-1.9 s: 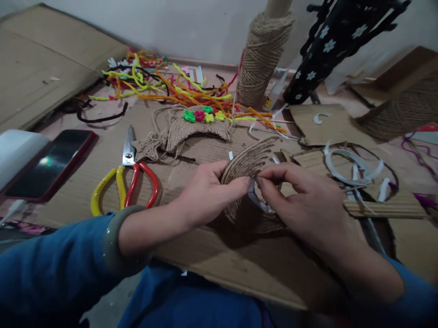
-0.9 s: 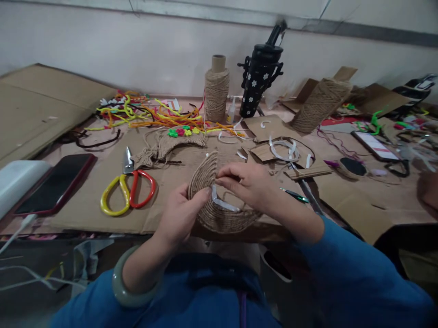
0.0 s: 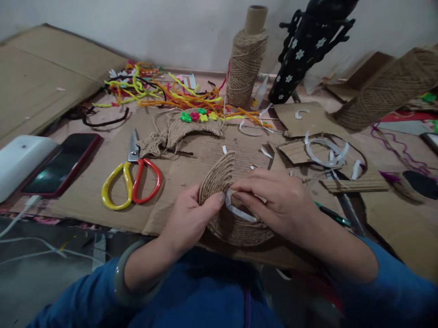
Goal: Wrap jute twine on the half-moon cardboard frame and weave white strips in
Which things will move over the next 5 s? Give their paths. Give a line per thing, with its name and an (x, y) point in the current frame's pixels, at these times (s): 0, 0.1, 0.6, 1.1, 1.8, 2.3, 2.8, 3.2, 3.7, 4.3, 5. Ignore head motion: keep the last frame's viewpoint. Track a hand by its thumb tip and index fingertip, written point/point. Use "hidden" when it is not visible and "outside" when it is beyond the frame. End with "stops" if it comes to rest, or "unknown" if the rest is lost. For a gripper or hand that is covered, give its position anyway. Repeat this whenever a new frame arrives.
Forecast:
jute-wrapped half-moon frame: (224, 219) (225, 219) (220, 194) (219, 191) (217, 193) (216, 192) (217, 193) (217, 194) (221, 213) (205, 183) (203, 187)
white tape backing strip: (236, 210) (237, 211) (236, 211) (235, 213) (238, 215) (236, 213) (237, 215) (238, 216) (236, 208) (224, 190) (220, 188)
left hand: (225, 194)/(228, 196) (225, 194)/(227, 197) (229, 203)/(227, 204) (230, 206)/(228, 205) (228, 200)/(227, 205) (231, 204)/(228, 204) (230, 203)/(227, 204) (229, 201)/(228, 204) (224, 194)/(225, 194) (213, 186)/(217, 183) (220, 197)/(225, 185)
right hand: (236, 192)/(231, 193) (235, 192)/(232, 195) (235, 195)/(236, 201) (238, 202)/(240, 210) (243, 202)/(235, 200) (237, 203)/(234, 199) (239, 204)/(235, 200) (238, 202)/(235, 199) (247, 192)/(245, 193) (237, 190)/(234, 188) (234, 183)/(227, 184)

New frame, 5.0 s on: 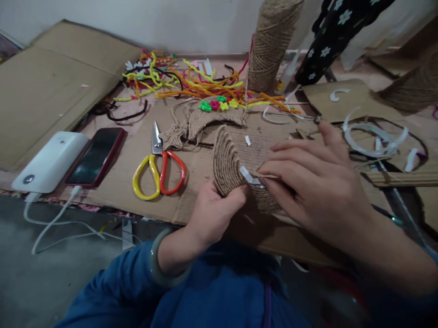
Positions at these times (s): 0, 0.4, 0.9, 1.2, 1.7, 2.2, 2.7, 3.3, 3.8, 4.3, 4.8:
left hand: (251, 189)/(256, 177) (247, 180)/(252, 169) (250, 182)/(257, 174) (249, 183)/(255, 172) (253, 186)/(260, 173) (255, 184)/(261, 176) (256, 187)/(261, 176) (254, 185)/(259, 176) (256, 188)/(261, 174) stops
right hand: (269, 175)/(260, 175) (266, 193)/(260, 189) (262, 192)/(256, 189) (263, 193)/(256, 191) (261, 185)/(257, 182) (260, 181)/(260, 184) (260, 181)/(263, 190) (260, 178)/(260, 184) (260, 178)/(259, 180) (259, 178)/(256, 177) (261, 178)/(254, 174)

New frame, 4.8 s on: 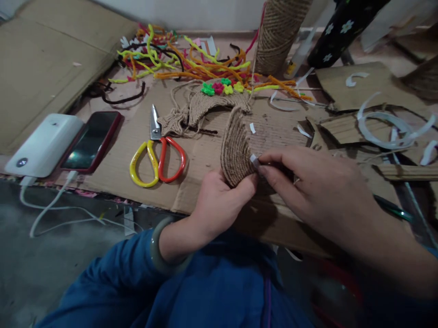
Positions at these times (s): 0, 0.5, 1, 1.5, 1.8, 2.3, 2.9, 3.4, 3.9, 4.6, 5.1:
white tape backing strip: (255, 160) (256, 161) (260, 163) (259, 161) (258, 161) (257, 165) (260, 168) (278, 162) (300, 150) (292, 132) (292, 132)
left hand: (261, 176)/(267, 165) (258, 176)/(263, 174) (257, 179)/(258, 180) (262, 179)/(261, 177) (261, 177)/(260, 174) (253, 177)/(250, 182) (253, 175)/(251, 180) (252, 173)/(249, 183) (249, 173)/(247, 173) (253, 174)/(252, 177) (257, 171)/(260, 170)
right hand: (266, 166)/(258, 162) (267, 171)/(262, 170) (269, 173)/(269, 178) (274, 169)/(268, 176) (273, 168)/(267, 176) (266, 173)/(265, 182) (274, 173)/(269, 182) (290, 165)/(282, 169) (311, 141)/(305, 143) (279, 174)/(274, 187) (287, 177)/(282, 189)

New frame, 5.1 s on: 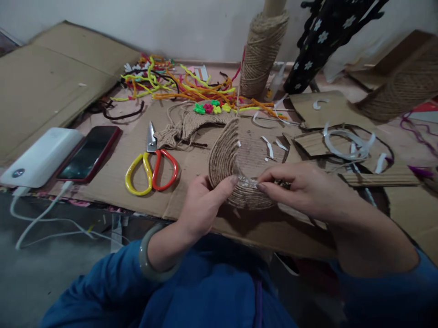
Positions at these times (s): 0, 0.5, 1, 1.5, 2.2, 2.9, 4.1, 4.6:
jute-wrapped half-moon frame: (224, 172) (216, 174) (216, 177) (218, 177) (218, 177) (221, 179) (215, 171) (216, 171)
left hand: (238, 178)/(242, 178) (240, 184)/(242, 172) (240, 183)/(241, 174) (241, 184)/(240, 174) (240, 183)/(239, 178) (245, 187)/(244, 184) (241, 180)/(239, 172) (241, 181)/(239, 172)
right hand: (263, 184)/(260, 194) (256, 176)/(244, 182) (261, 182)/(255, 191) (257, 186)/(258, 193) (259, 187)/(258, 194) (253, 190)/(252, 198) (253, 179)/(244, 187) (251, 183)/(244, 191)

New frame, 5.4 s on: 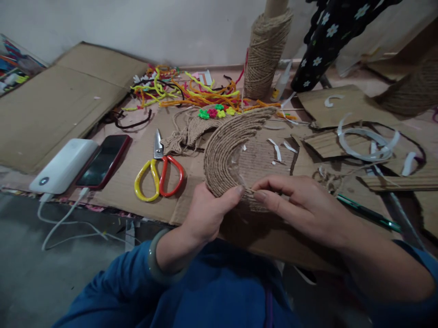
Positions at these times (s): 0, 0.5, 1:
right hand: (253, 192)/(252, 203) (249, 194)/(251, 205) (252, 185)/(269, 207)

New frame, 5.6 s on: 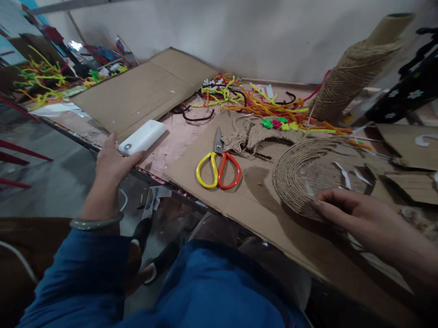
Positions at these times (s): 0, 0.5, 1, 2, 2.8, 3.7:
white power bank: (142, 138) (153, 141) (163, 144) (169, 146) stops
smartphone in red case: hidden hidden hidden (148, 136) (149, 126) (216, 134)
right hand: (309, 201)/(313, 211) (308, 202)/(312, 212) (308, 203)/(312, 213) (307, 203)/(312, 214) (310, 205)/(314, 217) (316, 211)/(316, 220)

